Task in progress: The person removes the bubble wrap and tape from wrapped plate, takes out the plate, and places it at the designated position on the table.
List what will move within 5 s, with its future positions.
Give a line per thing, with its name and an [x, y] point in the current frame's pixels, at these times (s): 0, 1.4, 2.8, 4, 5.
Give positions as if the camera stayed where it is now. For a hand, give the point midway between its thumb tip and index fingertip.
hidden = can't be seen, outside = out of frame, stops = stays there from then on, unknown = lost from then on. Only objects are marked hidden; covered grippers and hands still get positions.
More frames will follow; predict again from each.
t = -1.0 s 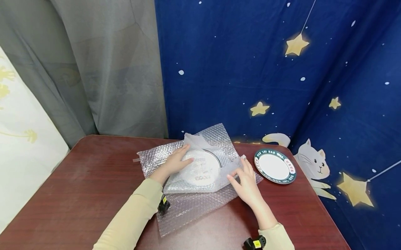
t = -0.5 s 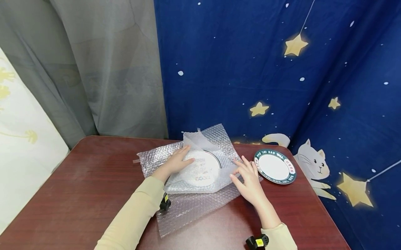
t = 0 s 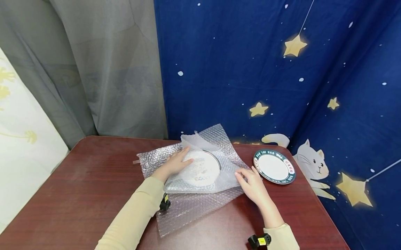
bubble wrap sheet: [202, 169] [201, 174] [198, 174] [198, 179] [198, 179]
left hand: [187, 153] [184, 161] [156, 148] [150, 161] [161, 175]
right hand: [232, 175] [229, 185] [231, 200] [229, 195] [230, 193]

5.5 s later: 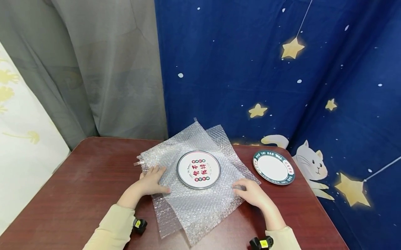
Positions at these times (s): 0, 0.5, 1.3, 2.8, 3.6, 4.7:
white plate with red characters: [199, 169] [199, 169] [199, 169] [198, 170] [200, 169] [210, 163]
right hand: [229, 189] [226, 177] [220, 173] [211, 179] [212, 179] [223, 172]

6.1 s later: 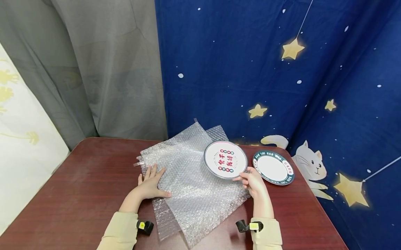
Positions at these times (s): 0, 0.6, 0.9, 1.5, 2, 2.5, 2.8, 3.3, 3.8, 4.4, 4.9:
white plate with red characters: [226, 160] [232, 159] [236, 159] [243, 159] [251, 159] [257, 160] [260, 161] [264, 162] [268, 165] [271, 167] [273, 167]
right hand: [237, 171] [244, 172] [247, 171] [253, 172] [260, 173] [265, 174] [267, 175] [271, 177] [273, 179] [275, 181] [276, 182]

